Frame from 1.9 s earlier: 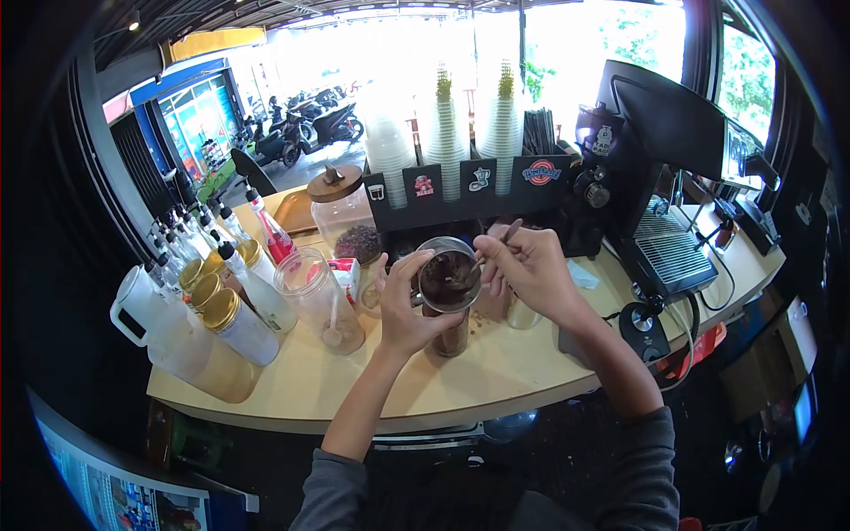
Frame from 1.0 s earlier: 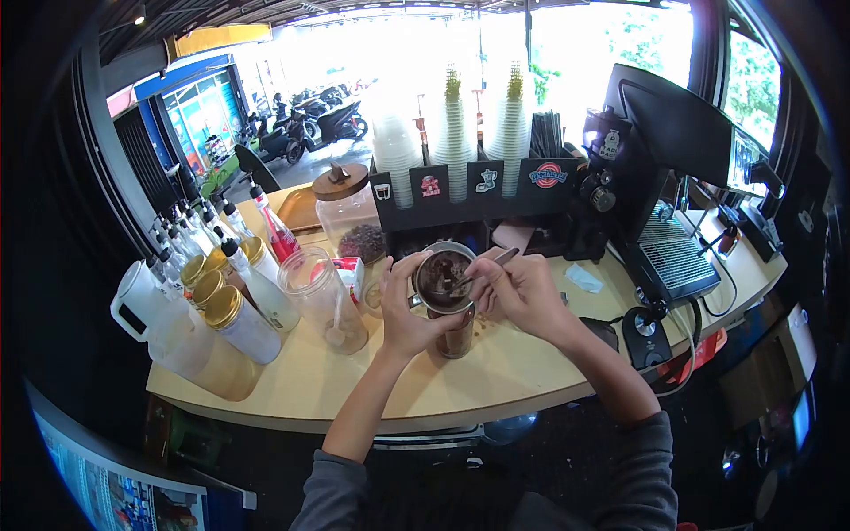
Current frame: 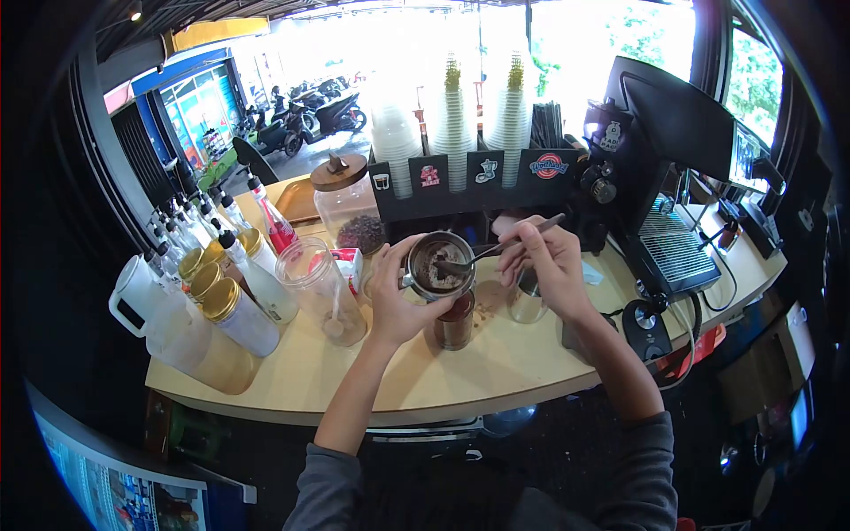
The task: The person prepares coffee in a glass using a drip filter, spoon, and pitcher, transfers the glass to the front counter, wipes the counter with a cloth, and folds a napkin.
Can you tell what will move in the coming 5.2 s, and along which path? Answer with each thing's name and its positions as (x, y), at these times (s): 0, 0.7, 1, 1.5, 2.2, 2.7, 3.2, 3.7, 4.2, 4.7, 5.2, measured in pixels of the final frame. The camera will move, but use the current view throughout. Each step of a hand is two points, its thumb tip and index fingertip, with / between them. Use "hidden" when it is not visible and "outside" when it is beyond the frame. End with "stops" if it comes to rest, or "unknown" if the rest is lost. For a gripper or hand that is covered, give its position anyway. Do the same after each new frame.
metal spoon: (491, 250) (500, 256) (545, 260) (499, 324) (493, 332) stops
steel pitcher: (526, 297) (526, 297) (526, 297) (526, 297) (534, 284) (530, 268) (468, 213) (441, 215) (445, 212) (462, 213) (457, 221)
left hand: (450, 291)/(421, 237) (458, 304)/(431, 252) (450, 296)/(417, 247) (453, 292)/(421, 243) (456, 298)/(420, 243) (457, 298)/(424, 246) (460, 296)/(429, 245) (460, 296)/(429, 243) (461, 298)/(431, 244) (457, 296)/(428, 244) (461, 290)/(430, 236)
right hand: (524, 222)/(502, 239) (529, 246)/(517, 250) (563, 271)/(552, 267) (506, 342)/(502, 331) (562, 288)/(565, 283) (558, 268)/(563, 273) (511, 210)/(531, 205) (476, 203)/(495, 189) (471, 197)/(490, 186) (485, 195)/(499, 183) (473, 199)/(492, 189)

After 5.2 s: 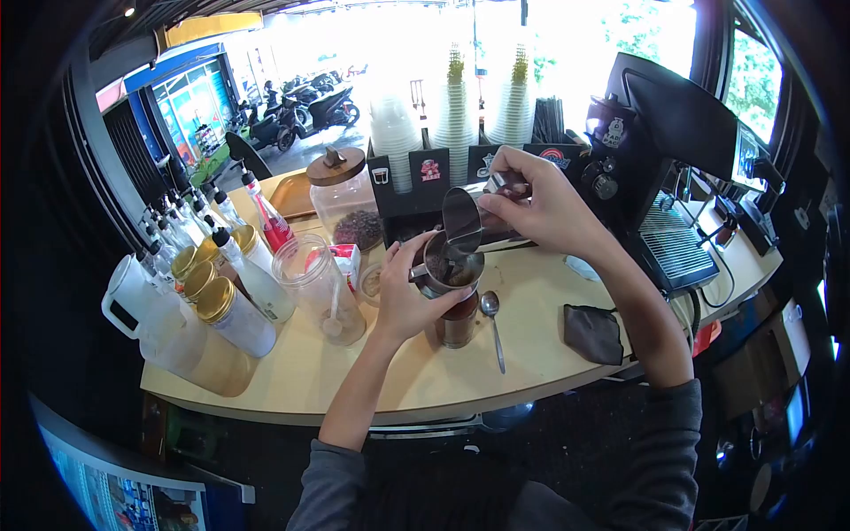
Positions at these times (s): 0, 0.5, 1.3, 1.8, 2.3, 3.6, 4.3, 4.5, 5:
steel drip coffee filter: (452, 264) (451, 260) (446, 250) (444, 250) (439, 260) (406, 254) (443, 269) stops
steel pitcher: (475, 219) (489, 219) (499, 217) (537, 253) (534, 286) (525, 286) stops
left hand: (467, 288)/(435, 232) (463, 288)/(436, 227) (456, 281)/(429, 217) (458, 274)/(428, 220) (455, 277)/(410, 223) (421, 261)/(389, 233) (452, 287)/(441, 251) (453, 291)/(443, 252) (430, 292)/(405, 264)
right hand: (483, 195)/(502, 185) (499, 199)/(513, 184) (511, 193)/(533, 187) (562, 234)/(569, 238) (557, 272)/(565, 277) (551, 281)/(555, 290) stops

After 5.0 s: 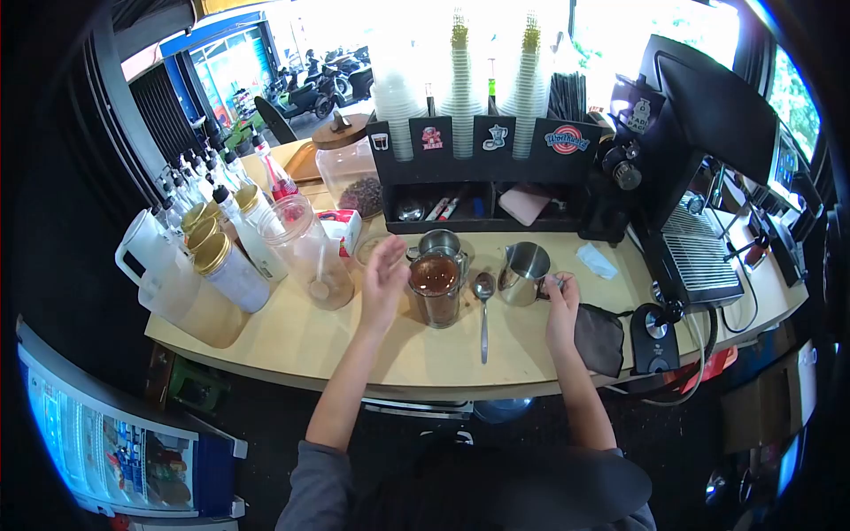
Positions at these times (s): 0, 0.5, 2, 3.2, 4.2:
glass mug of coffee: (436, 288) (435, 285) (548, 394) (752, 443) (792, 331)
left hand: (411, 263)/(392, 233) (460, 304)/(436, 264) (554, 436)/(569, 382) (748, 467)/(762, 438) (797, 345)/(795, 323)
right hand: (548, 273)/(551, 278) (553, 279)/(565, 270) (576, 418)/(606, 392) (758, 458)/(764, 445) (800, 330)/(797, 320)

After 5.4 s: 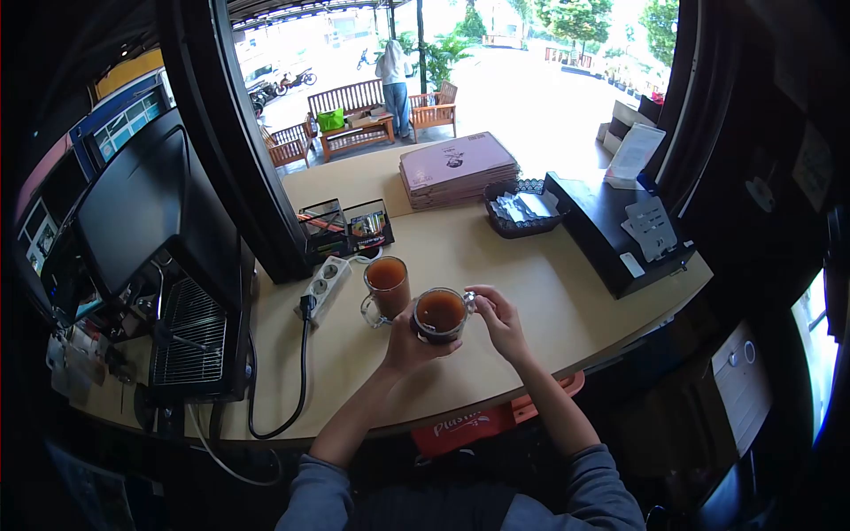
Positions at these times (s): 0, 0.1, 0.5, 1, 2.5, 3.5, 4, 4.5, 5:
glass mug of coffee: (440, 317) (440, 313) (436, 304) stops
glass mug of coffee: (388, 287) (388, 287) (388, 287) (388, 287) (384, 302) stops
left hand: (457, 339)/(442, 298) (461, 333)/(445, 294) (457, 323)/(439, 288) (456, 324)/(435, 288) (377, 328)/(370, 311) (378, 338)/(366, 318) (383, 437)/(376, 437) (405, 490)/(399, 491) outside
right hand: (476, 295)/(465, 286) (476, 289)/(465, 282) (467, 279)/(458, 274) (463, 277)/(456, 274) (447, 335)/(445, 327) (422, 335)/(425, 325) (476, 422)/(485, 430) (471, 456)/(475, 457) (426, 481)/(430, 477)

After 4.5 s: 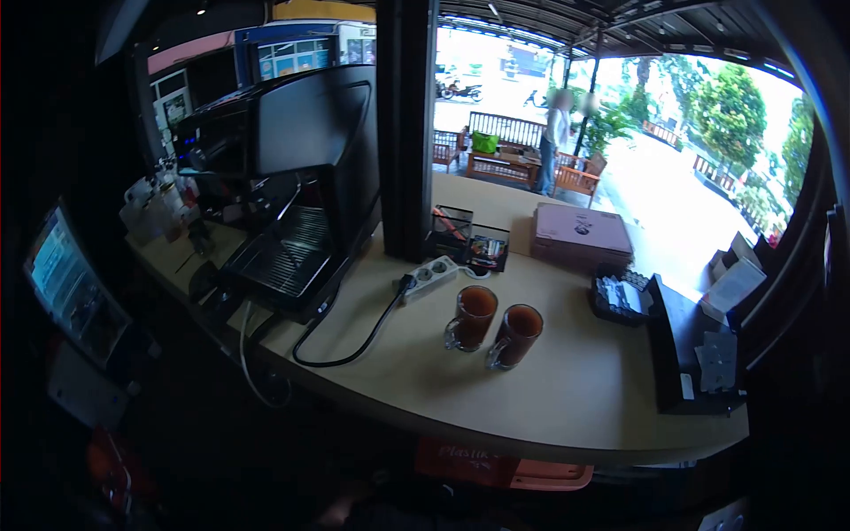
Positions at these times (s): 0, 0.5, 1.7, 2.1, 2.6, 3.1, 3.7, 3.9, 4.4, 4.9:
clear plastic jar lid: hidden hidden (191, 224) (191, 224) (192, 222) (159, 183) (158, 200) stops
left hand: (379, 484)/(372, 482) (306, 510)/(307, 512) (148, 302)/(146, 298) (156, 237)/(150, 229) (169, 225)/(166, 211) (164, 224)/(164, 210) (162, 223)/(164, 210) (163, 223)/(165, 210) (161, 230)/(155, 218) (182, 230)/(182, 212)
right hand: (459, 485)/(461, 489) (402, 487)/(408, 486) (156, 315)/(158, 317) (169, 238)/(172, 227) (184, 229)/(195, 215) (150, 186)/(162, 171) (150, 206)/(155, 192) (150, 206)/(156, 191) (172, 224)/(172, 213) (204, 247)/(206, 252)

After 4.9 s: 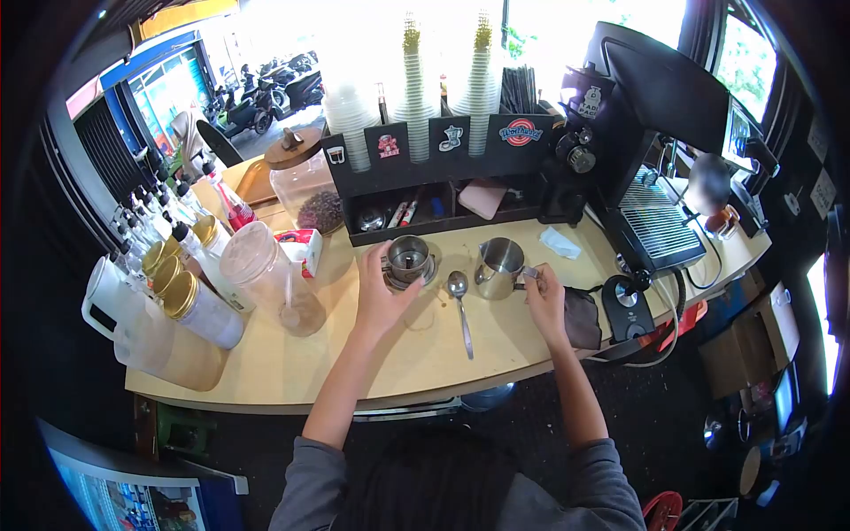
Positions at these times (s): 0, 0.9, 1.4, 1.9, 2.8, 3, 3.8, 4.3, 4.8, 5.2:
steel drip coffee filter: (408, 262) (415, 259) (405, 248) (409, 254) (422, 256) (418, 247) stops
metal spoon: (462, 312) (462, 312) (462, 310) (491, 270) (491, 282) stops
steel pitcher: (499, 268) (514, 242) stops
dark gray cloth: (582, 319) (556, 306) (558, 317) (558, 317) (555, 299) (562, 284) (387, 288) (364, 302) (363, 304) (457, 301)
left hand: (415, 276)/(390, 240) (418, 288)/(404, 219) (408, 277)/(391, 208) (410, 285)/(394, 215) (418, 273)/(399, 232) (402, 268)/(379, 227) (347, 330)/(325, 293) (342, 331)/(323, 299) (347, 315)/(334, 289) (426, 279)/(374, 230)
right hand: (524, 272)/(529, 277) (544, 294)/(554, 272) (465, 329)/(473, 315) (496, 290)/(500, 283) (559, 310)/(558, 294) (561, 293)/(572, 277) (377, 300)/(377, 278) (357, 326)/(352, 301) (352, 332)/(345, 303) (442, 320)/(448, 290)

